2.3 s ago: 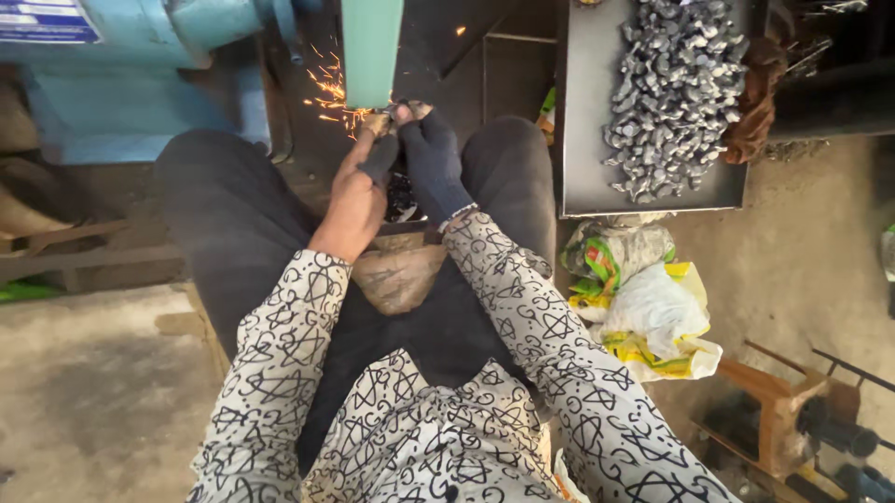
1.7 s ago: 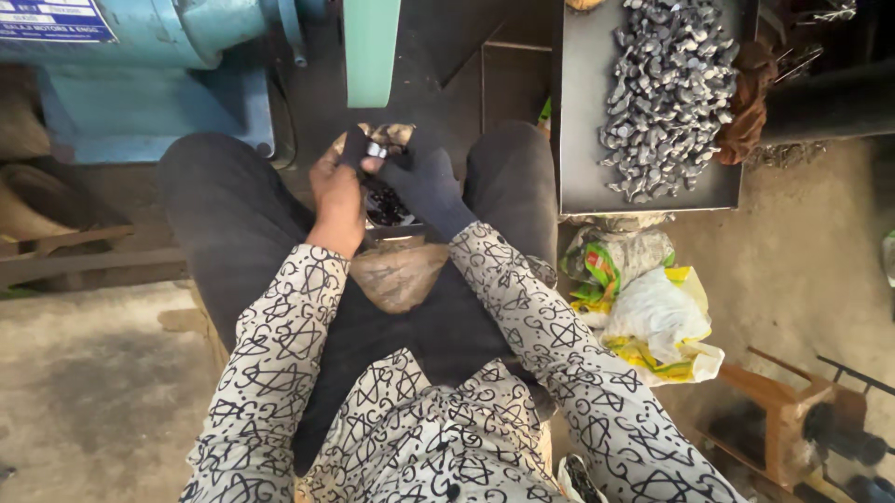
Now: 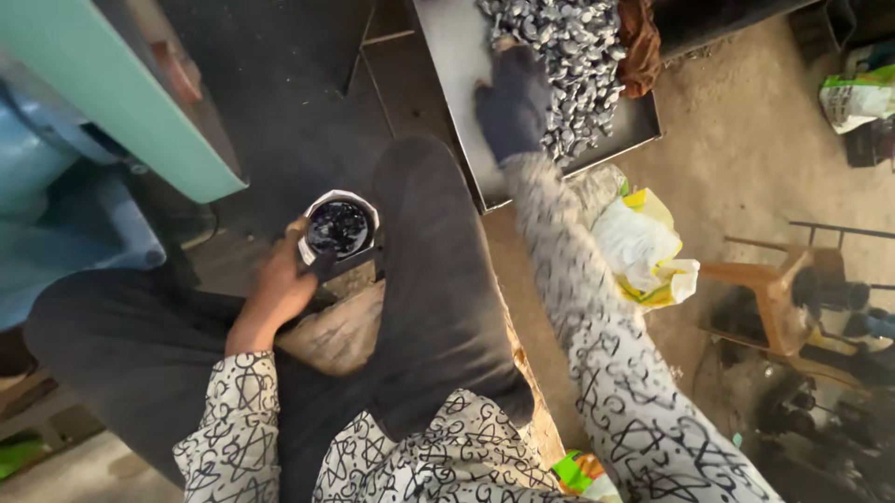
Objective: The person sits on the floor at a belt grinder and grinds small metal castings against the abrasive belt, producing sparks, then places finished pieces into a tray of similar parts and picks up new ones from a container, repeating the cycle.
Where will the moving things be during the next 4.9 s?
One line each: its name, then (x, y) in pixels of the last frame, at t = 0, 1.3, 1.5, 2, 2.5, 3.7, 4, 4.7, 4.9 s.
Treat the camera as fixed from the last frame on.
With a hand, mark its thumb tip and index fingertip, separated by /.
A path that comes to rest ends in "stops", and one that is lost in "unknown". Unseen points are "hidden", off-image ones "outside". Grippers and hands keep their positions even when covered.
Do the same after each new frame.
small metal casting: hidden (254, 185) (260, 196) (267, 198) (276, 208) (256, 189) hidden hidden hidden
left hand: (319, 260)/(301, 215) (245, 201)/(262, 187) (241, 201)/(257, 185) (257, 217)/(254, 194) (263, 211)/(266, 196) (270, 211)/(266, 190) (350, 298)/(345, 250) (383, 311)/(384, 272) (341, 292)/(341, 259)
right hand: (462, 72)/(481, 31) (266, 186)/(255, 198) (266, 192)/(263, 211) (280, 195)/(276, 196) (285, 207)/(284, 214) (285, 219)/(282, 206) (465, 38)/(480, 14) (462, 15)/outside (461, 37)/(467, 24)

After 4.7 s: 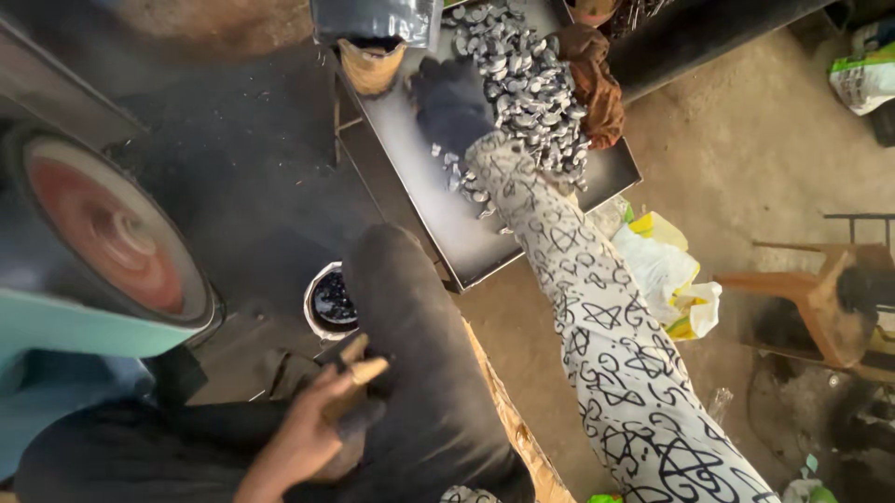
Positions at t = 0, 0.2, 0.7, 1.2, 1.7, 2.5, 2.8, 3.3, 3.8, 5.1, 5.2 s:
small metal casting: hidden hidden (269, 322) (247, 350) (234, 304) (242, 290) (248, 323) (251, 331) (239, 294) hidden hidden
small metal casting: hidden hidden hidden hidden hidden hidden hidden hidden hidden (363, 228) (283, 294)
left hand: (369, 410)/(368, 366) (331, 387)/(329, 352) (246, 325)/(260, 301) (219, 336)/(230, 319) (216, 321)/(233, 304) (253, 325)/(241, 291) (230, 335)/(236, 320) (236, 326)/(244, 310) (233, 336)/(233, 298) (312, 333)/(310, 304) (263, 331)/(267, 304)
right hand: (417, 103)/(424, 85) (419, 121)/(423, 108) (281, 322)/(283, 303) (252, 340)/(250, 359) (244, 299)/(244, 318) (256, 282)/(252, 287) (255, 320)/(260, 327) (253, 353)/(258, 332) (260, 281)/(255, 283) (372, 243)/(357, 218) (292, 308)/(284, 268)

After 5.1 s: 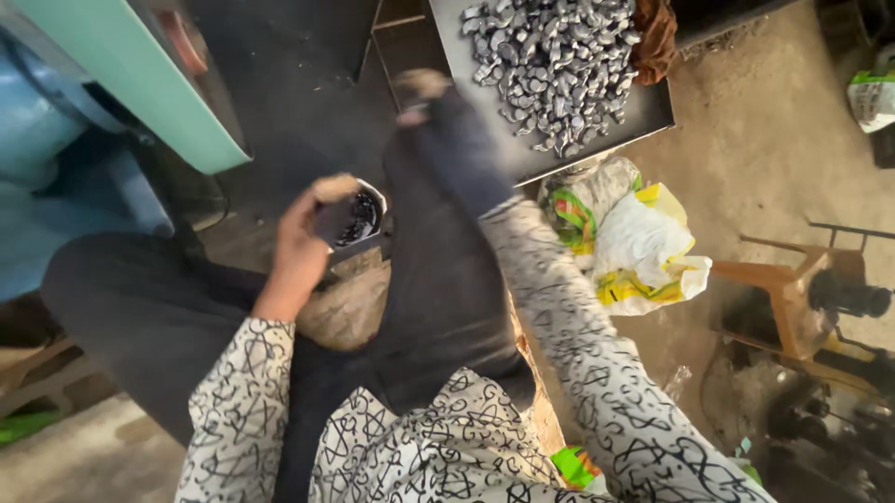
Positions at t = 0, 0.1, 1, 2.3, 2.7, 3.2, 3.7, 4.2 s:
small metal casting: (410, 106) (320, 159) (260, 165) (278, 190) (294, 177) (263, 162) hidden hidden
left hand: (339, 209)/(340, 182) (295, 195)/(300, 171) (257, 176)/(270, 163) (258, 185)/(268, 166) (274, 195)/(271, 165) (259, 168)/(265, 161) (328, 243)/(319, 196) (325, 243)/(329, 203)
right hand: (415, 125)/(406, 93) (331, 170)/(328, 130) (277, 163)/(273, 175) (284, 170)/(278, 162) (298, 182)/(298, 163) (278, 180)/(278, 183) (420, 35)/(419, 16) (471, 20)/(462, 3)

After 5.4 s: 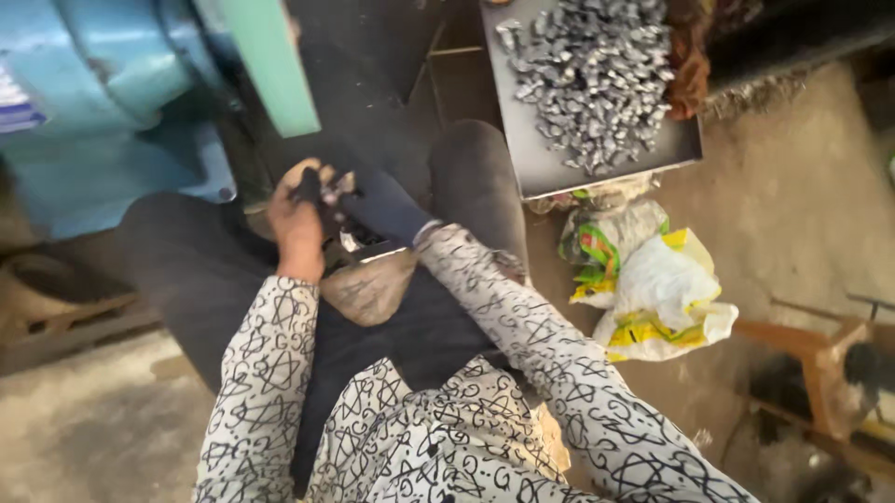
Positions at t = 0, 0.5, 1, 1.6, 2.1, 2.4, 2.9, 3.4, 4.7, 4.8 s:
small metal casting: (330, 187) (316, 143) (324, 165) (339, 132) (337, 164) (332, 137) (321, 146) hidden hidden hidden
left hand: (309, 173)/(313, 163) (307, 165)/(322, 157) (315, 176)/(327, 165) (334, 165)/(337, 140) (314, 168)/(326, 158) (313, 161)/(322, 145) (318, 153)/(326, 149) (365, 236)/(366, 188) (310, 156)/(326, 147) (316, 165)/(327, 155)
right hand: (337, 192)/(335, 193) (323, 176)/(310, 173) (340, 179)/(341, 161) (347, 135)/(345, 137) (336, 167)/(335, 151) (342, 131)/(337, 135) (330, 166)/(326, 178) (488, 41)/(490, 20) (331, 153)/(328, 162) (332, 164)/(329, 161)

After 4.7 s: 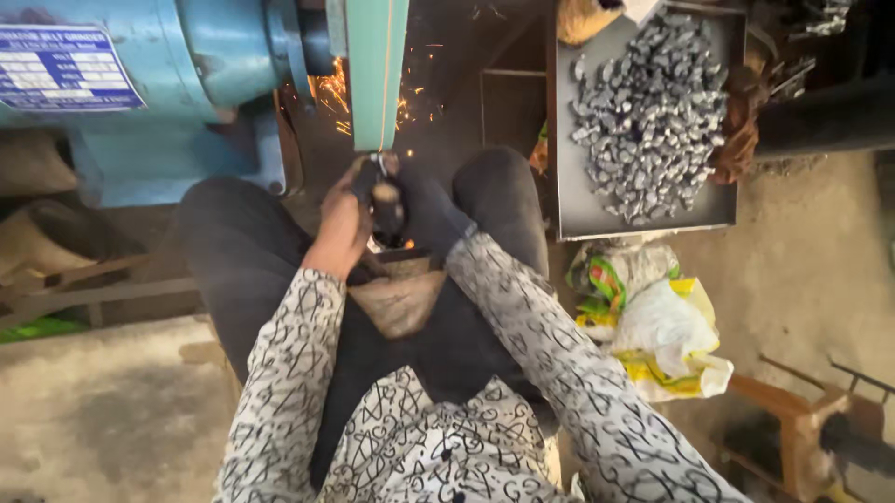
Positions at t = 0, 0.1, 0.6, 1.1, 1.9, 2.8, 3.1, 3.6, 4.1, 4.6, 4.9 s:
small metal casting: (379, 161) (377, 166) (392, 149) (389, 189) (381, 159) (376, 167) (373, 157) hidden hidden hidden hidden
small metal casting: hidden hidden hidden hidden hidden hidden hidden hidden hidden (361, 207) (380, 162)
left hand: (367, 165)/(383, 159) (371, 175)/(383, 166) (389, 177)/(388, 151) (372, 175)/(382, 169) (373, 172)/(381, 160) (374, 177)/(380, 166) (372, 175)/(376, 158) (444, 289)/(467, 234) (398, 199)/(404, 175) (351, 178)/(355, 172) (366, 181)/(380, 165)
right hand: (385, 164)/(380, 172) (386, 176)/(382, 171) (401, 155)/(398, 157) (389, 195)/(394, 189) (388, 180)/(388, 185) (388, 189)/(385, 184) (385, 183)/(387, 177) (571, 149)/(568, 128) (488, 135)/(479, 131) (374, 206)/(366, 216) (389, 168)/(379, 179)

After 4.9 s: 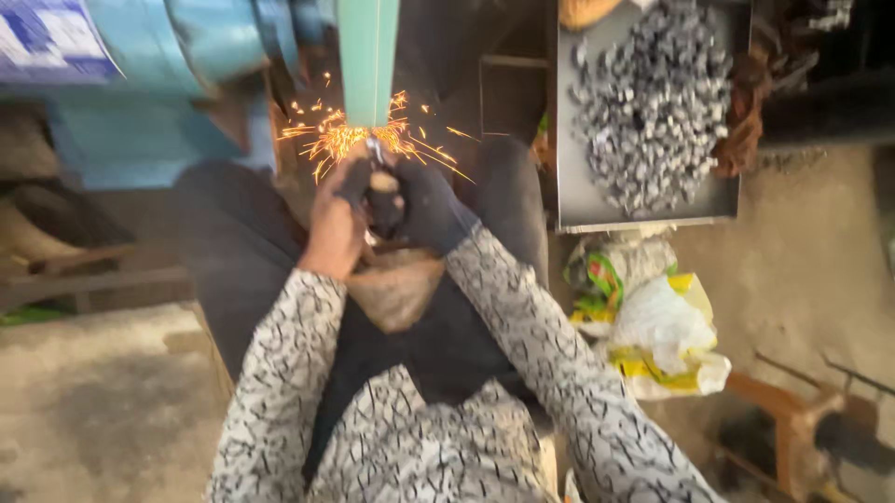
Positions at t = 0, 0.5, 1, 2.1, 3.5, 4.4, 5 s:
small metal casting: (375, 147) (385, 162) (390, 131) (381, 157) hidden hidden hidden
small metal casting: hidden hidden hidden hidden (442, 128) (373, 140) (376, 180)
left hand: (360, 166)/(374, 150) (364, 175)/(374, 160) (386, 177)/(379, 135) (372, 191)/(367, 143) (403, 217)/(402, 167) (359, 155)/(376, 141) (359, 164)/(367, 150)
right hand: (384, 154)/(374, 165) (391, 179)/(401, 153) (399, 134)/(394, 135) (394, 174)/(392, 172) (458, 126)/(458, 120) (384, 150)/(376, 157) (387, 175)/(381, 177)

